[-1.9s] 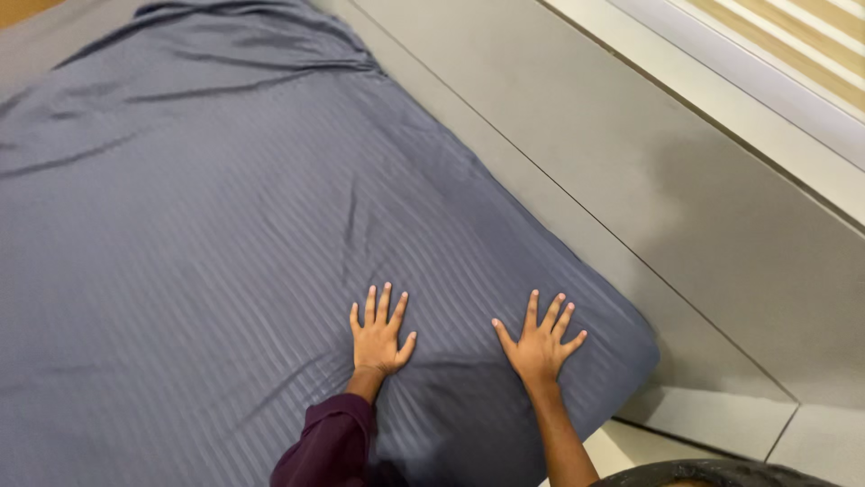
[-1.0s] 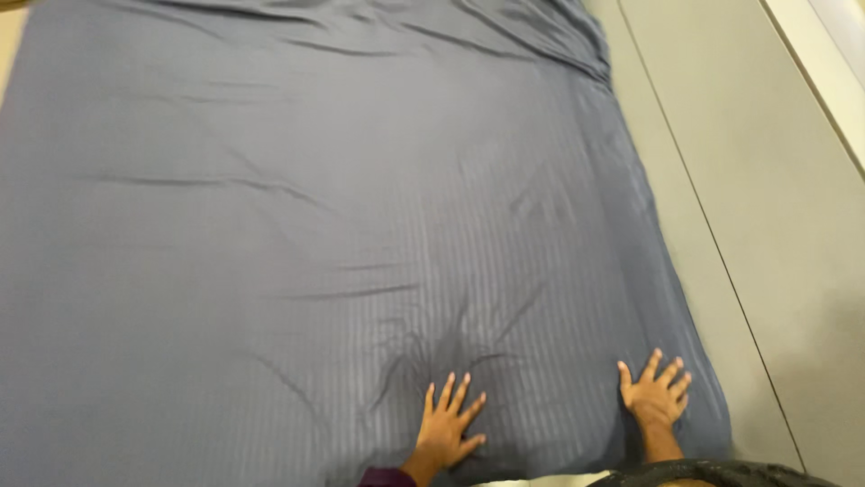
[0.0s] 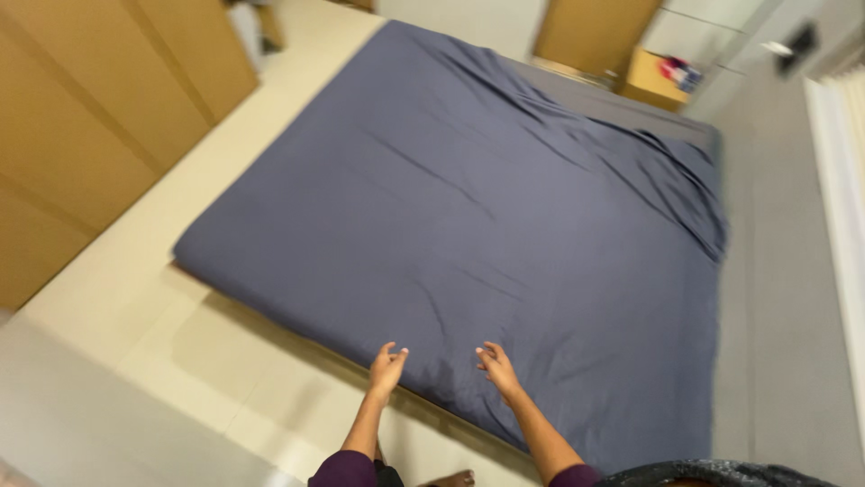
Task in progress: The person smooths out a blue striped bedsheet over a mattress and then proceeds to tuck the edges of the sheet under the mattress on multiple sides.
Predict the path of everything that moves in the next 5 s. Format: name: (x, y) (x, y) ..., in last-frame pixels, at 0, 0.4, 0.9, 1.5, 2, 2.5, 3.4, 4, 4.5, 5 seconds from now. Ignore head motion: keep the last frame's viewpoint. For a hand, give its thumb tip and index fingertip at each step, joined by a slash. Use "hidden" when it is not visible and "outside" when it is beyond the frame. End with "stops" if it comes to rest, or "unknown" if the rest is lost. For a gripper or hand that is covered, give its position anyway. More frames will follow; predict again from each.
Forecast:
left hand: (406, 348)/(392, 341) (308, 335)/(302, 333) (227, 317)/(221, 322) (108, 229)/(111, 235) (29, 150)/(34, 154) (31, 90)/(45, 96) outside/(162, 5) outside outside outside
right hand: (475, 347)/(482, 340) (384, 322)/(391, 320) (280, 288)/(289, 289) (167, 191)/(182, 192) (101, 125)/(126, 124) (110, 80)/(144, 84) (203, 29)/(229, 37) (243, 25)/(262, 41) (298, 24)/(311, 43) (330, 10)/(338, 30)

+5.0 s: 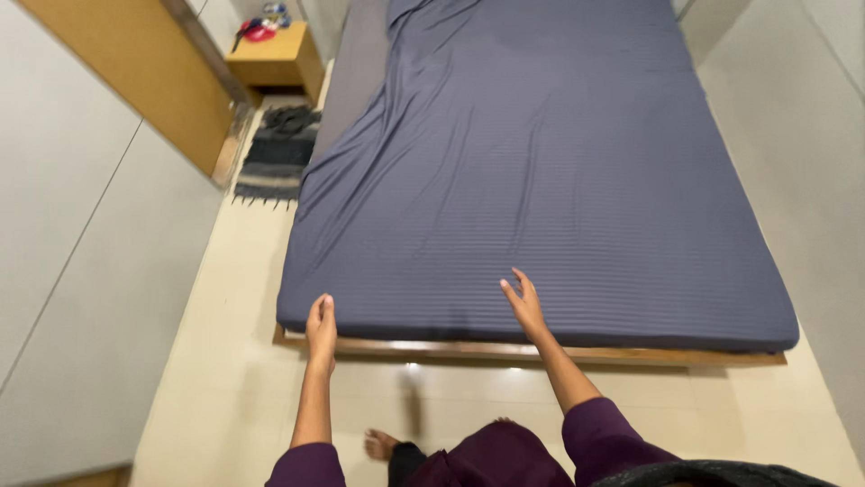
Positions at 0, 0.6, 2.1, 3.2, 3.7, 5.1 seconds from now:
blue striped bedsheet: (534, 162) (534, 162) (466, 139) (432, 136) (419, 119) (420, 110)
left hand: (327, 299)/(327, 296) (294, 213)/(295, 210) (361, 135)/(354, 122) (345, 125)/(353, 129) (366, 101)/(370, 107) (353, 119)/(360, 119)
right hand: (503, 280)/(513, 267) (441, 269)/(459, 262) (343, 206)/(383, 203) (363, 162)/(376, 165) (361, 144)/(362, 145) (358, 157)/(359, 160)

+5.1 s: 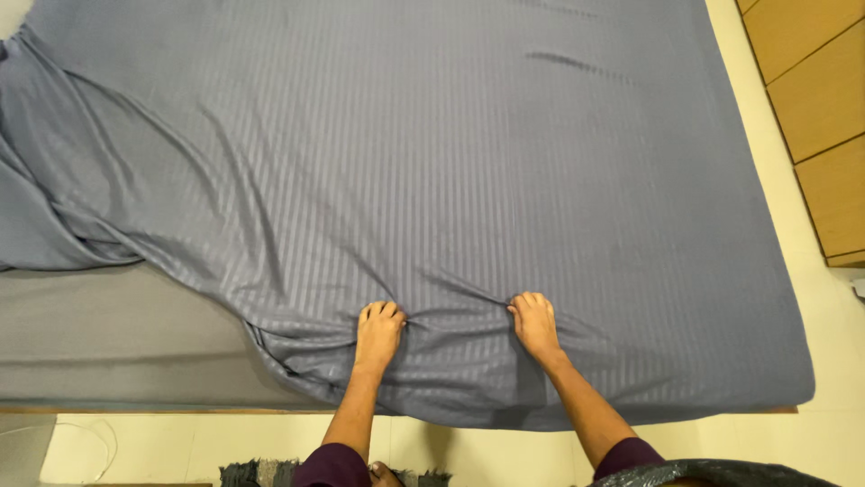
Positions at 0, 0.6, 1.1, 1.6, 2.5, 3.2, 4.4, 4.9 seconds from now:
blue striped bedsheet: (419, 183) (394, 173) (344, 156) (303, 137) (190, 143) (167, 140) (71, 177) (67, 181)
left hand: (406, 331)/(405, 317) (257, 311)/(225, 313) (214, 316)/(223, 309) (100, 362)/(112, 359) (67, 327)/(55, 331) (65, 272)/(110, 270) outside outside
right hand: (510, 307)/(513, 305) (368, 355)/(372, 318) (269, 380)/(269, 330) (253, 365)/(242, 332) (71, 328)/(75, 294) (101, 289)/(97, 281) outside/(2, 317) outside

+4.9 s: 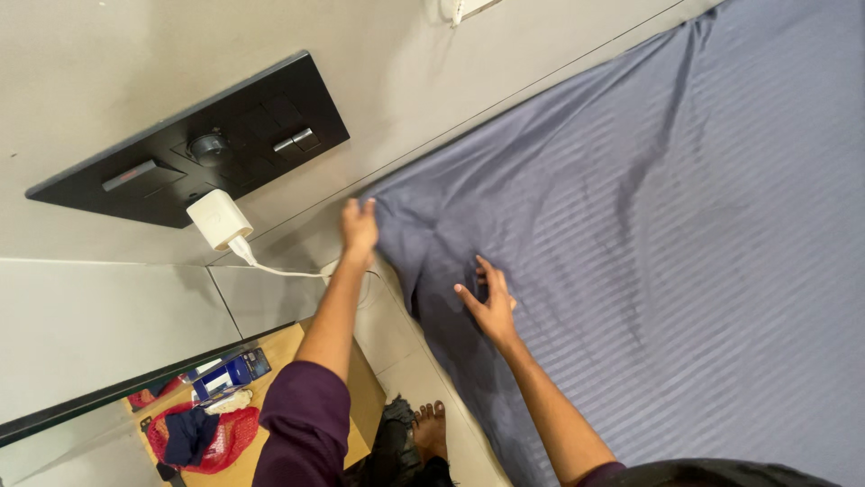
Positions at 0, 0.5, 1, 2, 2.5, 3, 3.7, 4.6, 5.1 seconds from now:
blue striped bedsheet: (655, 250) (634, 249) (616, 238) (606, 233) (596, 227) (599, 237) (622, 256) (729, 380) outside
left hand: (374, 201)/(372, 212) (410, 222)/(401, 196) (392, 201)/(386, 197) (390, 195)/(393, 200) (382, 219)/(400, 219) (394, 244)/(396, 243) (431, 285)/(416, 275) (548, 369)/(551, 353) (539, 421)/(543, 403)
right hand: (455, 289)/(475, 258) (453, 294)/(477, 251) (447, 296)/(463, 253) (461, 257)/(483, 215) (414, 258)/(421, 201) (446, 301)/(469, 256) (509, 441)/(527, 407) (523, 440)/(540, 412) outside

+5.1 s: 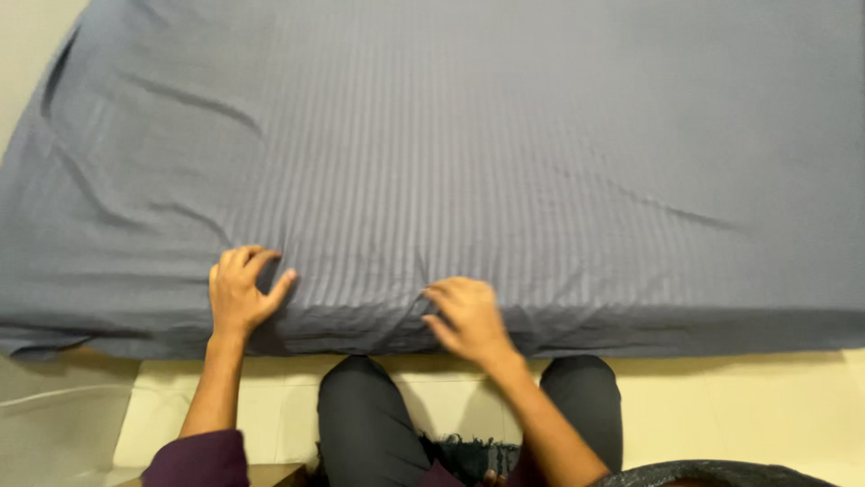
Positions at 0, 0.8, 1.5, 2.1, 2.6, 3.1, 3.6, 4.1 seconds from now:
blue striped bedsheet: (432, 162) (451, 173) (427, 180) (435, 178) (431, 182) (435, 179) (431, 178) (421, 186)
left hand: (295, 272)/(276, 256) (405, 361)/(400, 339) (408, 361)/(413, 342) (452, 363)/(436, 331) (440, 360)/(441, 347) (451, 351)/(447, 326) (437, 364)/(431, 339) (419, 368)/(420, 338)
right hand: (424, 317)/(426, 289) (481, 368)/(491, 341) (494, 349)/(500, 330) (483, 357)/(499, 327) (471, 370)/(496, 329) (455, 362)/(492, 322) (447, 386)/(471, 330) (442, 370)/(466, 330)

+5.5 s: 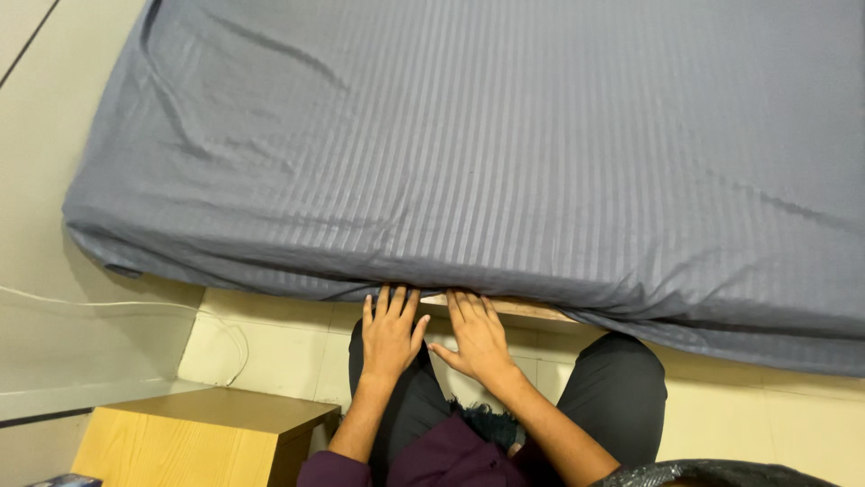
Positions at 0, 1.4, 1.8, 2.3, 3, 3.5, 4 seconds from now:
blue striped bedsheet: (487, 156) (485, 160) (485, 162) (473, 164) (462, 156) stops
left hand: (426, 316)/(413, 287) (393, 296)/(377, 280) (362, 312)/(345, 290) (345, 281)/(337, 274) (302, 286)/(297, 273) (289, 291)/(287, 271) (268, 280)/(263, 267)
right hand: (430, 345)/(451, 289) (396, 337)/(407, 284) (383, 347)/(387, 295) (352, 339)/(377, 280) (325, 335)/(330, 276) (323, 333)/(325, 279) (294, 331)/(303, 270)

